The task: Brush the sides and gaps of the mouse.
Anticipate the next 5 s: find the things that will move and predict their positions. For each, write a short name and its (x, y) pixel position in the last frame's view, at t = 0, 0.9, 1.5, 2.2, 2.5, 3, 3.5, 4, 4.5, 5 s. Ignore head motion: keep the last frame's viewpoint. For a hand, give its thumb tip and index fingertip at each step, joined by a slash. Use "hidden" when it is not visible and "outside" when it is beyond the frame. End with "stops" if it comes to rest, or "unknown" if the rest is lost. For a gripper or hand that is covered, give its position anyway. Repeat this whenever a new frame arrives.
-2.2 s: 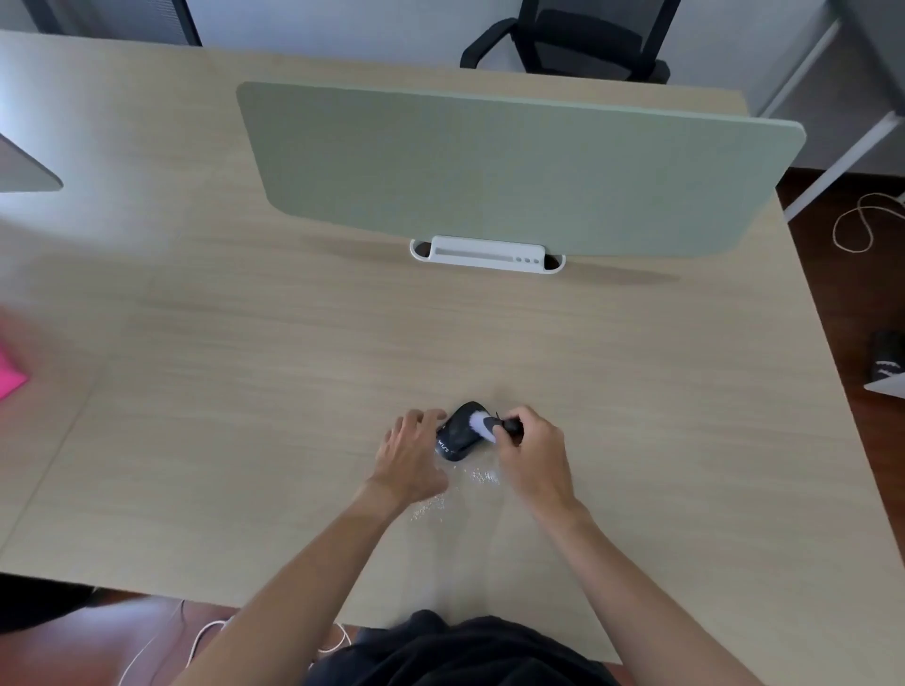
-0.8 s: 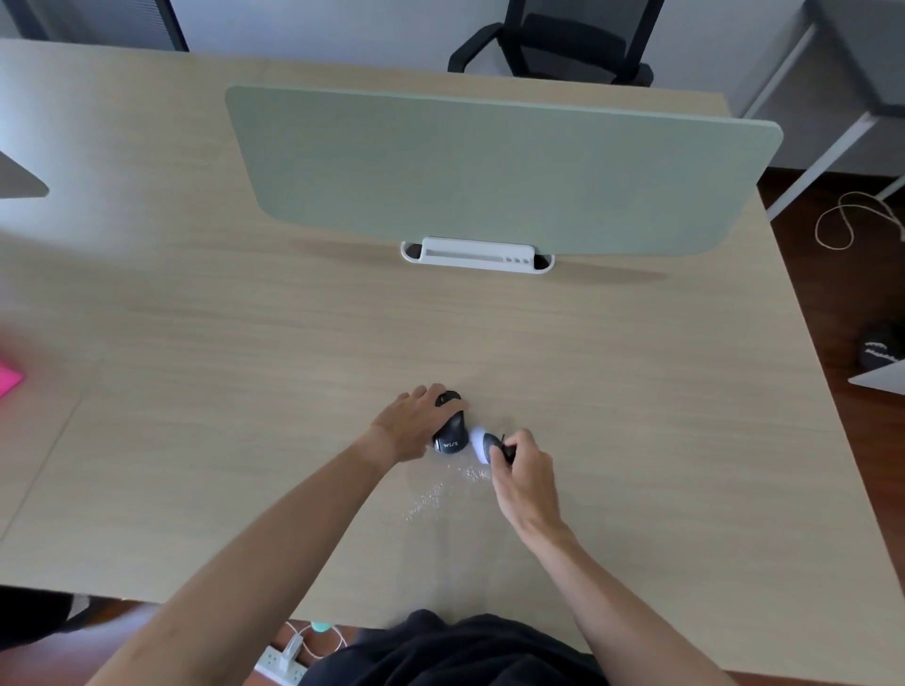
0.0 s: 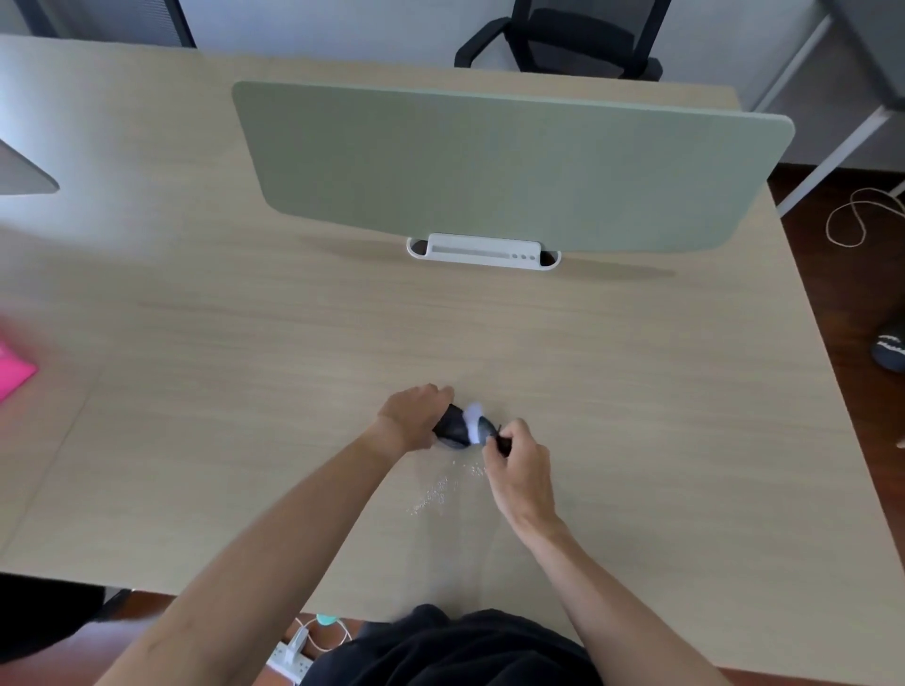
black computer mouse: (451, 426) (449, 420) (446, 422) (443, 424) (445, 424) (444, 426) (427, 436) (432, 427) (433, 424) (438, 413)
small black brush with lavender bristles: (486, 430) (483, 434) (476, 425) (465, 428) (449, 449) (459, 431) (463, 421) (468, 422) (463, 408) (465, 396)
left hand: (424, 425)/(438, 403) (444, 442)/(424, 405) (443, 442)/(423, 410) (439, 448)/(424, 417) (439, 453)/(424, 416) (441, 453)/(425, 413) (400, 443)/(424, 384) (435, 442)/(425, 411) (436, 442)/(426, 412) (438, 432)/(423, 409)
right hand: (494, 440)/(502, 452) (492, 447)/(500, 461) (485, 431)/(492, 441) (479, 431)/(485, 435) (463, 460)/(475, 467) (471, 440)/(485, 447) (473, 426)/(484, 435) (476, 428)/(485, 435) (469, 407)/(479, 416) (475, 403)/(483, 411)

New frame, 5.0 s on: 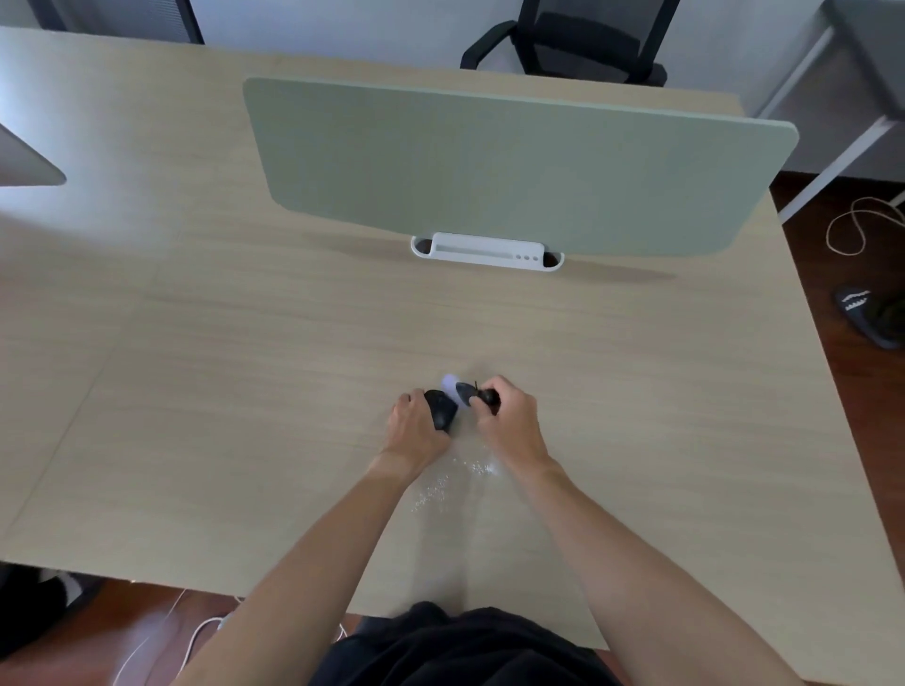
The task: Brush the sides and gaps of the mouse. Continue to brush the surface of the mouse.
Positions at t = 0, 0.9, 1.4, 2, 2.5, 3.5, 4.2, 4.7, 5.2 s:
black computer mouse: (440, 410) (450, 423) (447, 422) (445, 425) (445, 423) (446, 431) stops
small black brush with lavender bristles: (468, 393) (478, 415) (466, 455) (496, 417) (473, 459) (464, 421) (485, 421) (467, 402) (487, 415)
left hand: (440, 429)/(426, 407) (424, 434)/(444, 406) (417, 431)/(445, 404) (410, 434)/(441, 412) (410, 427)/(441, 410) (406, 419)/(439, 423) (412, 414)/(459, 377) (408, 417)/(458, 373) (413, 417)/(444, 405)
right hand: (477, 401)/(485, 409) (488, 426)/(488, 433) (486, 460)/(489, 463) (503, 426)/(506, 436) (479, 458)/(498, 468) (482, 427)/(491, 438) (505, 417)/(503, 422) (487, 406)/(483, 410) (509, 427)/(518, 433)

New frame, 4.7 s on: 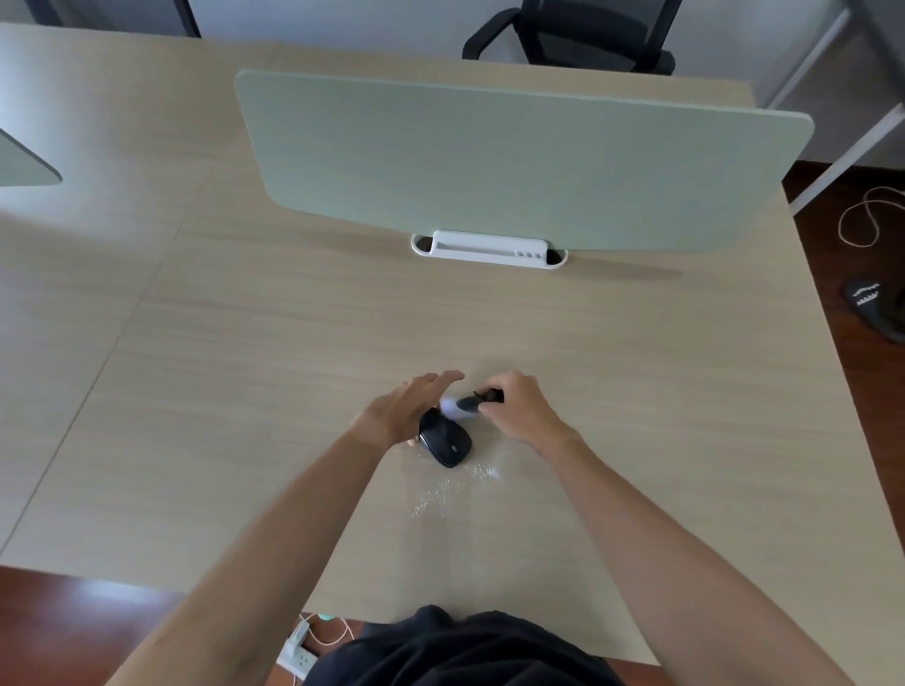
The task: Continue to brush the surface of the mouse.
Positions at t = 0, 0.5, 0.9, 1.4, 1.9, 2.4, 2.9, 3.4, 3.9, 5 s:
black computer mouse: (444, 437) (446, 434) (447, 429) (448, 418) (445, 412) (441, 411) (442, 418) (444, 417) (447, 419) (450, 428)
small black brush with lavender bristles: (468, 405) (489, 419) (490, 428) (471, 447) (463, 431) (480, 414) (469, 423) (452, 457) (471, 458) (496, 431)
left hand: (408, 420)/(459, 375) (414, 420)/(445, 407) (416, 418)/(442, 405) (424, 442)/(428, 405) (425, 441)/(425, 388) (429, 452)/(428, 396) (424, 455)/(429, 404) (417, 424)/(426, 396) (415, 420)/(423, 400) (418, 423)/(435, 400)
right hand: (489, 409)/(485, 413) (511, 430)/(520, 438) (506, 444)/(519, 455) (488, 464)/(504, 467) (482, 452)/(492, 464) (485, 434)/(483, 450) (480, 436)/(493, 441) (471, 459)/(477, 464) (487, 456)/(494, 461) (508, 438)/(509, 448)

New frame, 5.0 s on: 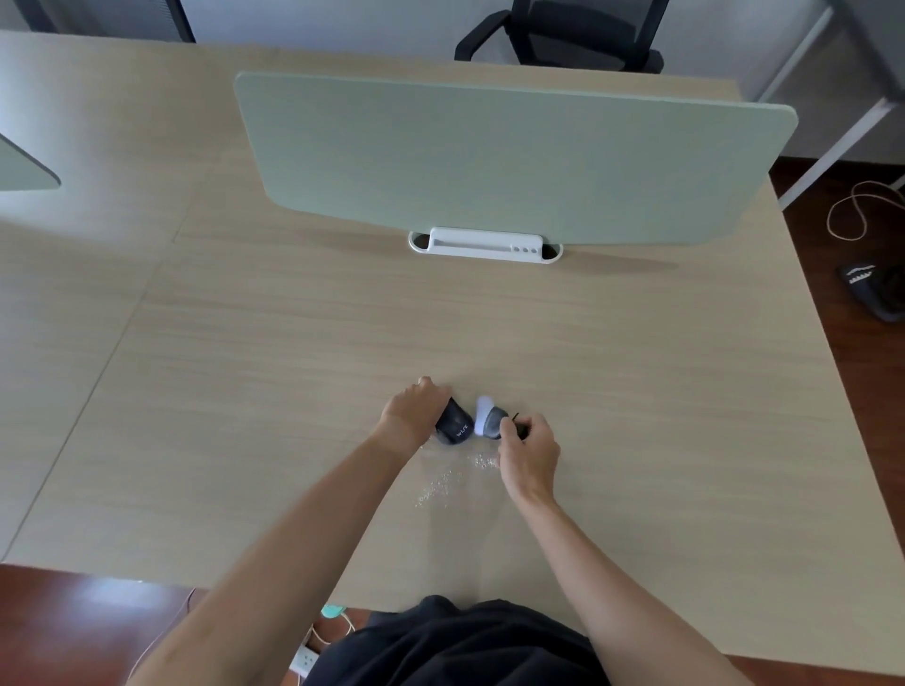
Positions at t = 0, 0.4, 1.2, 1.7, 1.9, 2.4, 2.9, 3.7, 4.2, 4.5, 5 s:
small black brush with lavender bristles: (496, 421) (497, 427) (490, 426) (466, 430) (481, 426) (484, 413) (484, 416) (477, 429) (487, 440) (464, 423) (459, 428)
left hand: (419, 416)/(435, 393) (433, 433)/(427, 407) (429, 426)/(424, 408) (443, 433)/(419, 406) (430, 425)/(420, 408) (431, 425)/(445, 376) (444, 412)/(431, 390) (443, 414)/(443, 396) (435, 404)/(438, 394) (430, 400)/(435, 394) (425, 411)/(426, 405)
right hand: (508, 428)/(509, 438) (508, 435)/(510, 441) (501, 436)/(501, 444) (481, 434)/(486, 439) (498, 428)/(499, 434) (495, 418)/(497, 423) (502, 421)/(502, 423) (504, 441)/(486, 437) (499, 454)/(503, 456) (482, 439)/(480, 439) (482, 442)/(473, 441)

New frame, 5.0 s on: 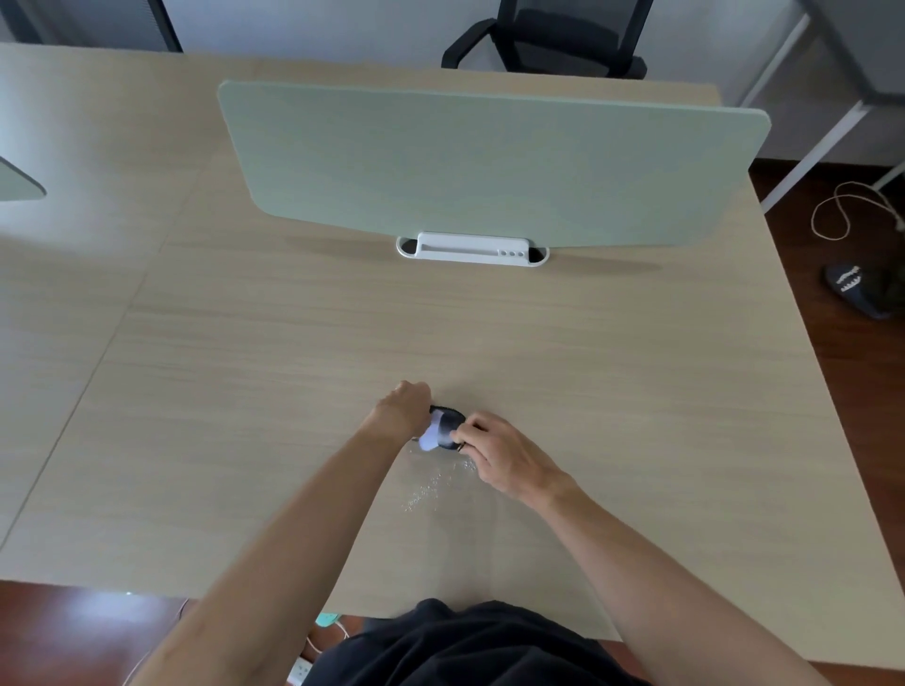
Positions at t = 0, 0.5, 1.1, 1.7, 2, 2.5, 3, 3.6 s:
small black brush with lavender bristles: (447, 431) (436, 434) (474, 424) (465, 437) (469, 441) (481, 432) (520, 430) (513, 427)
left hand: (413, 415)/(415, 409) (406, 419)/(402, 419) (415, 428)/(405, 429) (418, 436)/(413, 450) (424, 443)/(414, 454) (434, 443)/(436, 428) (449, 434)/(442, 412) (450, 435)/(452, 424)
right hand: (470, 445)/(460, 444) (467, 446)/(454, 447) (504, 436)/(487, 432) (490, 447)/(478, 442) (494, 449)/(482, 447) (497, 445)/(492, 444) (512, 473)/(520, 451) (505, 467)/(513, 445)

